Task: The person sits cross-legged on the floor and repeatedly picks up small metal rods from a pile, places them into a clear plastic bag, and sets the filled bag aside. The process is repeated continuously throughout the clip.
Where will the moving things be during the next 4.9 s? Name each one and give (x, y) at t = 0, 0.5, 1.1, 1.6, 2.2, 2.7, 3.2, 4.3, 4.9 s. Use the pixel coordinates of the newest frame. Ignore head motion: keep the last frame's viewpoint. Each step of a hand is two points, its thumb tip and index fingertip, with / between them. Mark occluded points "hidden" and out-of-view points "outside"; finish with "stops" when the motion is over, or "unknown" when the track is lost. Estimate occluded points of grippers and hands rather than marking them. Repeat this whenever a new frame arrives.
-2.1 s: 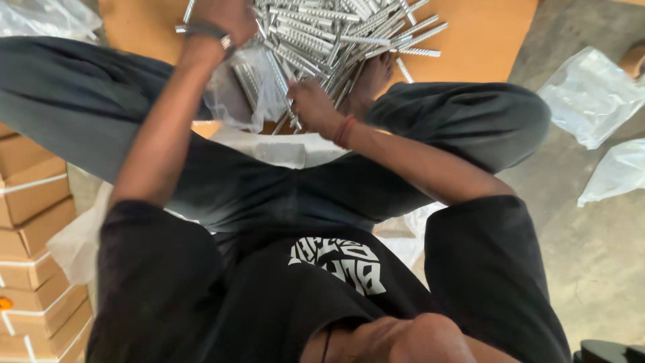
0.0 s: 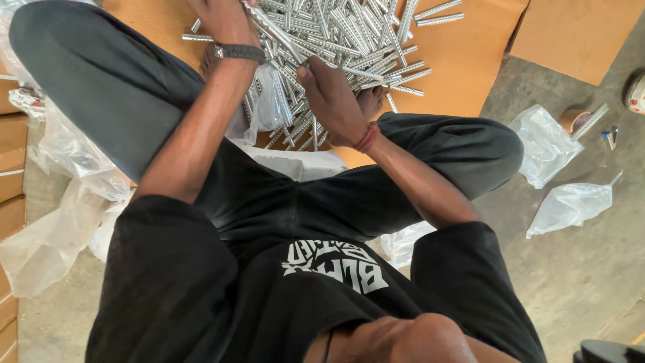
small metal hand tool: (305, 65) (287, 129) (283, 123) (280, 119) (283, 110) (288, 107) (296, 102) (320, 21) (326, 11)
clear plastic bag of rods: (264, 103) (264, 103) (264, 103) (264, 103) (264, 103) (264, 103) (264, 103) (258, 88) (271, 75)
right hand: (300, 66)/(307, 85) (294, 116)/(295, 137) (280, 127)/(285, 147) (281, 117)/(289, 136) (286, 110)/(293, 129) (290, 111)/(295, 125) (296, 97)/(298, 110) (322, 22)/(315, 46) (328, 11)/(321, 32)

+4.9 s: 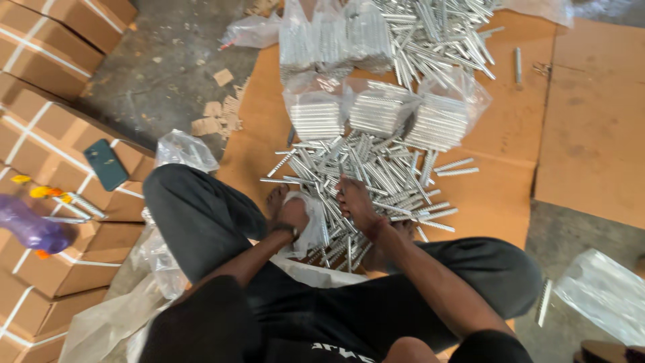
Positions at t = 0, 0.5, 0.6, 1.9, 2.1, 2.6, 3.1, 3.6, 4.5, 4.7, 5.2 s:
small metal hand tool: (342, 176) hidden hidden (350, 147) (343, 170) (388, 146) (371, 147) (362, 149) (353, 163) (334, 175) (332, 181)
silver metal rod: hidden hidden hidden (298, 98) (312, 120) hidden hidden hidden hidden hidden hidden
silver metal rod: hidden hidden hidden hidden hidden hidden hidden hidden (291, 156) (303, 134) (314, 133)
left hand: (306, 214)/(306, 213) (324, 98)/(325, 99) (315, 94)/(320, 99) (335, 120)/(328, 122) (341, 140)/(330, 143) (339, 156)/(338, 152) (302, 225)/(296, 226) (317, 226)/(311, 226) (291, 127)/(299, 137) (287, 111)/(296, 112) (299, 113)/(311, 118)
right hand: (343, 176)/(338, 189) (342, 160)/(339, 173) (339, 162)/(338, 173) (346, 149)/(357, 160) (337, 171)/(344, 184) (383, 149)/(392, 163) (368, 152)/(378, 164) (362, 153)/(373, 164) (350, 166)/(355, 181) (333, 179)/(342, 192) (334, 175)/(333, 190)

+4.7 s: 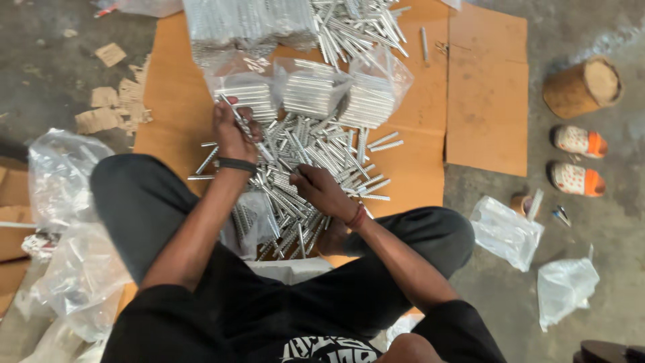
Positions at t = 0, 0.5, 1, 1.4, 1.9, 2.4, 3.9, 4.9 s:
small metal hand tool: (292, 171) (290, 178) (305, 146) (301, 167) (310, 188) (316, 174) (288, 181) (290, 167)
silver metal rod: (246, 128) (261, 126) (279, 140) hidden hidden hidden hidden hidden
left hand: (223, 102)/(234, 103) (239, 104)/(255, 110) (284, 140)/(278, 135) (290, 162)/(287, 161) (269, 164)/(272, 156) (259, 181)/(263, 172) (274, 224)/(268, 223) (249, 114)/(257, 93)
right hand: (293, 177)/(302, 188) (291, 172)/(293, 188) (307, 153)/(315, 165) (303, 173)/(309, 180) (306, 193)/(314, 199) (312, 180)/(318, 188) (285, 187)/(296, 189) (288, 173)/(299, 183)

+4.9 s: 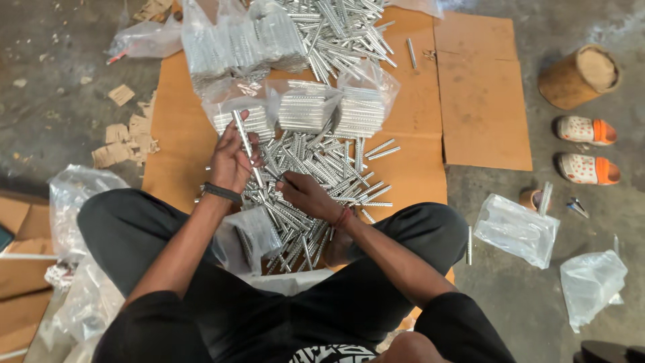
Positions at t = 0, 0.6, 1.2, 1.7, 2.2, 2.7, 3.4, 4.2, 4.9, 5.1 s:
small metal hand tool: (280, 178) (284, 167) (278, 212) (264, 233) (261, 225) (273, 215) (277, 188) (272, 211) (264, 235) (255, 235)
clear plastic bag of rods: (245, 239) (245, 239) (245, 239) (245, 239) (244, 235) (245, 239) (253, 227) (253, 227) (251, 232) (243, 231)
silver metal rod: (248, 148) (239, 138) (232, 134) hidden hidden hidden hidden hidden hidden hidden
left hand: (238, 133)/(245, 114) (222, 127)/(221, 115) (219, 120)/(237, 127) (226, 228)/(223, 227) (259, 249)/(253, 253) (254, 242)/(249, 243) (210, 139)/(226, 135) (225, 127)/(241, 136) (247, 251)/(241, 256) (255, 253)/(251, 257)
right hand: (278, 184)/(290, 193) (283, 172)/(294, 181) (282, 203)/(281, 221) (268, 236)/(272, 256) (260, 228)/(265, 244) (271, 216)/(273, 232) (277, 192)/(290, 201) (281, 208)/(282, 224) (266, 237)/(270, 256) (259, 237)/(264, 251)

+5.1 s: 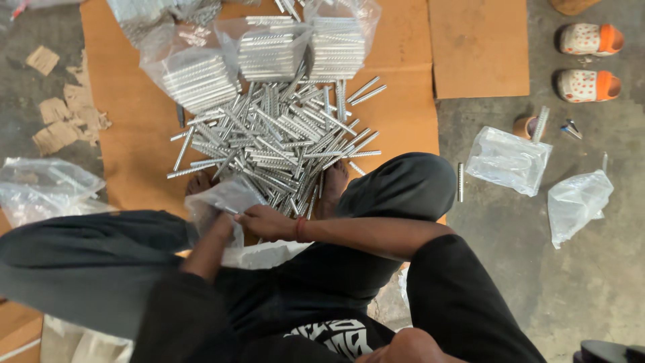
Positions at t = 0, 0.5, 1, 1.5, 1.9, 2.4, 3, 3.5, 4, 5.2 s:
small metal hand tool: (233, 213) (243, 198) (243, 165) (244, 160) (241, 193) (248, 214) (239, 222) (238, 222) (243, 222) (244, 159)
silver metal rod: hidden hidden (171, 134) (195, 128) (181, 109) hidden hidden hidden hidden hidden
left hand: (241, 223)/(238, 227) (239, 218)/(238, 217) (149, 107)/(163, 101) (150, 104)/(165, 98) (155, 86)/(180, 98) (198, 150)/(193, 152) (247, 205)/(246, 205) (239, 215)/(239, 214) (211, 218)/(210, 216) (131, 111)/(153, 99)
right hand: (237, 216)/(246, 226) (245, 201)/(252, 215) (242, 169)/(251, 187) (239, 162)/(255, 175) (249, 181)/(256, 202) (250, 216)/(262, 230) (240, 224)/(252, 241) (240, 224)/(250, 239) (241, 219)/(250, 228) (244, 164)/(254, 177)

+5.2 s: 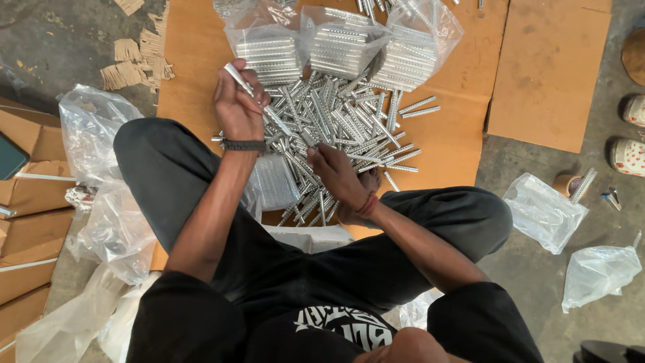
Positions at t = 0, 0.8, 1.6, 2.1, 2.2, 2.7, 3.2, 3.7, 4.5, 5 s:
small metal hand tool: (310, 145) (325, 159) (352, 131) (345, 133) (340, 131) (341, 133) (341, 130) (343, 116) (382, 127) (378, 115)
silver metal rod: (258, 100) (316, 149) hidden hidden hidden hidden hidden hidden hidden hidden
silver metal rod: hidden hidden hidden hidden hidden hidden (279, 116) (305, 118) (292, 123) hidden
left hand: (225, 73)/(246, 68) (321, 142)/(312, 145) (280, 128)/(288, 110) (258, 188)/(255, 186) (267, 185)/(264, 182) (264, 192)/(262, 185) (265, 136)/(271, 132) (305, 125)/(303, 117) (295, 125)/(290, 124) (241, 162)/(238, 155)
right hand: (310, 149)/(314, 165) (325, 152)/(327, 164) (357, 138)/(349, 152) (349, 140)/(343, 153) (345, 138)/(340, 149) (342, 140)/(343, 150) (337, 141)/(342, 152) (346, 127)/(350, 119) (375, 124)/(378, 131) (380, 119)/(385, 125)

